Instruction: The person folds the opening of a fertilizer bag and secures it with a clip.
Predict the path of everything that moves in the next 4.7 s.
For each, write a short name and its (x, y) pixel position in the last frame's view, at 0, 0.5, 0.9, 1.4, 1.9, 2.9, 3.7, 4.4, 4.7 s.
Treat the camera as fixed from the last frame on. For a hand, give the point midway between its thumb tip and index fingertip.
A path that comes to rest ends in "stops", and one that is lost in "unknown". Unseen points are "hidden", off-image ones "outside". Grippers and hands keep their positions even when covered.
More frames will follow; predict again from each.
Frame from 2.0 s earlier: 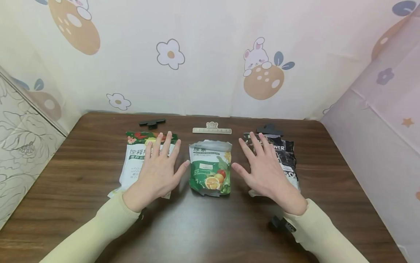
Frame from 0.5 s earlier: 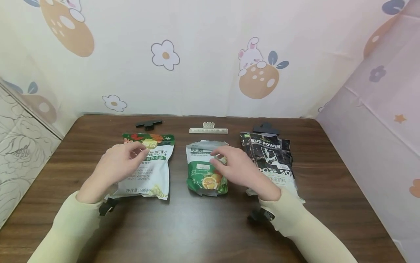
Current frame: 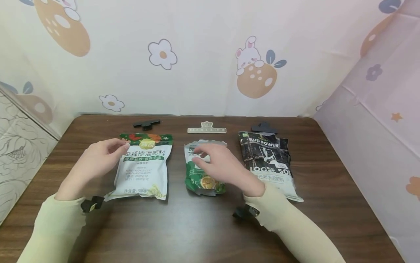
left hand: (133, 146) (127, 145) (124, 144) (121, 143) (124, 145) (125, 143) (123, 143) (119, 140) (116, 136)
right hand: (198, 156) (183, 150) (179, 142) (172, 137) (173, 145) (171, 145) (173, 144) (173, 143) (172, 140)

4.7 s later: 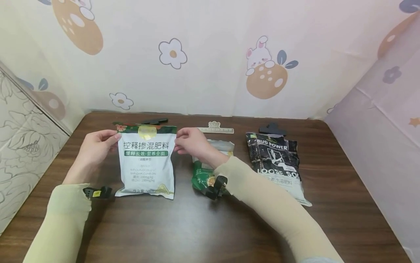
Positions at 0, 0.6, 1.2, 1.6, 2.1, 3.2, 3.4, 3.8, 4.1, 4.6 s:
white fertilizer bag with green top band: (146, 161) (145, 159) (144, 159) (143, 153) (144, 149) stops
left hand: (125, 134) (122, 131) (120, 131) (117, 128) (115, 126) (114, 129) (115, 130) (111, 126) (113, 127) (116, 124)
right hand: (180, 139) (178, 137) (173, 148) (172, 144) (173, 141) (172, 141) (173, 142) (172, 141) (174, 132) (162, 118)

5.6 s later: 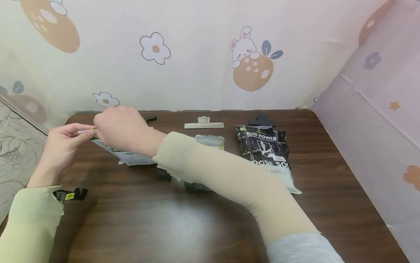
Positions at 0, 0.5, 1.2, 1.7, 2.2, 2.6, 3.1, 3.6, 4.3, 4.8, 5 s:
black bag clip: (148, 119) (148, 119) (148, 119) (148, 119) (148, 119) (148, 119) (148, 119) (148, 119) (148, 119) (135, 122) (136, 122)
left hand: (100, 129) (106, 129) (107, 130) (107, 129) (108, 130) (105, 129) (101, 126) (125, 124) (147, 125) stops
right hand: (106, 134) (109, 131) (128, 133) (138, 131) (147, 126) (151, 126) (151, 127) (148, 131) stops

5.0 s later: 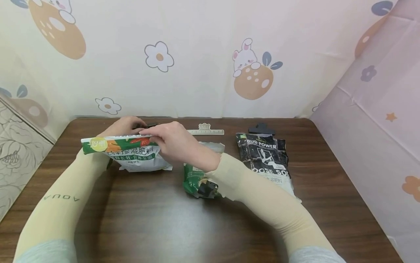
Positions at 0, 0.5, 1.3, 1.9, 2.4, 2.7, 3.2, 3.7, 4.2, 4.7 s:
black bag clip: (144, 127) (146, 128) (142, 128) (129, 121) (125, 115) (120, 111) (121, 116) (125, 122) (126, 128) (126, 135)
left hand: (151, 130) (148, 131) (145, 127) (129, 114) (128, 109) (121, 104) (123, 107) (124, 114) (127, 121) (132, 129)

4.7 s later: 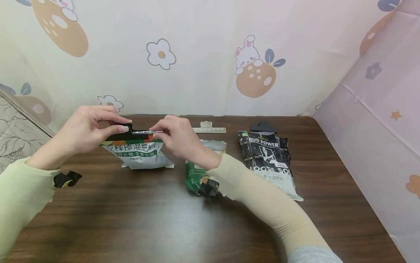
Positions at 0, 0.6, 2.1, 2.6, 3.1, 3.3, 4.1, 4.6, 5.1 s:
white fertilizer bag with green top band: (137, 150) (138, 150) (137, 146) (139, 143) (139, 146) (140, 147) (142, 159) stops
black bag clip: (127, 134) (126, 130) (129, 122) (133, 117) (136, 118) (138, 118) (147, 128) (149, 132) (149, 132)
left hand: (134, 127) (132, 127) (124, 144) (128, 143) (128, 146) (128, 147) (129, 153) stops
right hand: (157, 135) (157, 134) (161, 148) (163, 150) (163, 150) (164, 151) (163, 162) (165, 165) (166, 161)

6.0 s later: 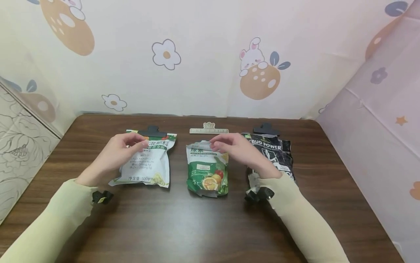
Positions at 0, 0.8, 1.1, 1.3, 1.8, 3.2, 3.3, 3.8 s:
left hand: (153, 144) (187, 138) (191, 143) (192, 146) (194, 151) (192, 141) (192, 140) (191, 138)
right hand: (218, 144) (237, 140) (237, 144) (236, 145) (233, 146) (235, 148) stops

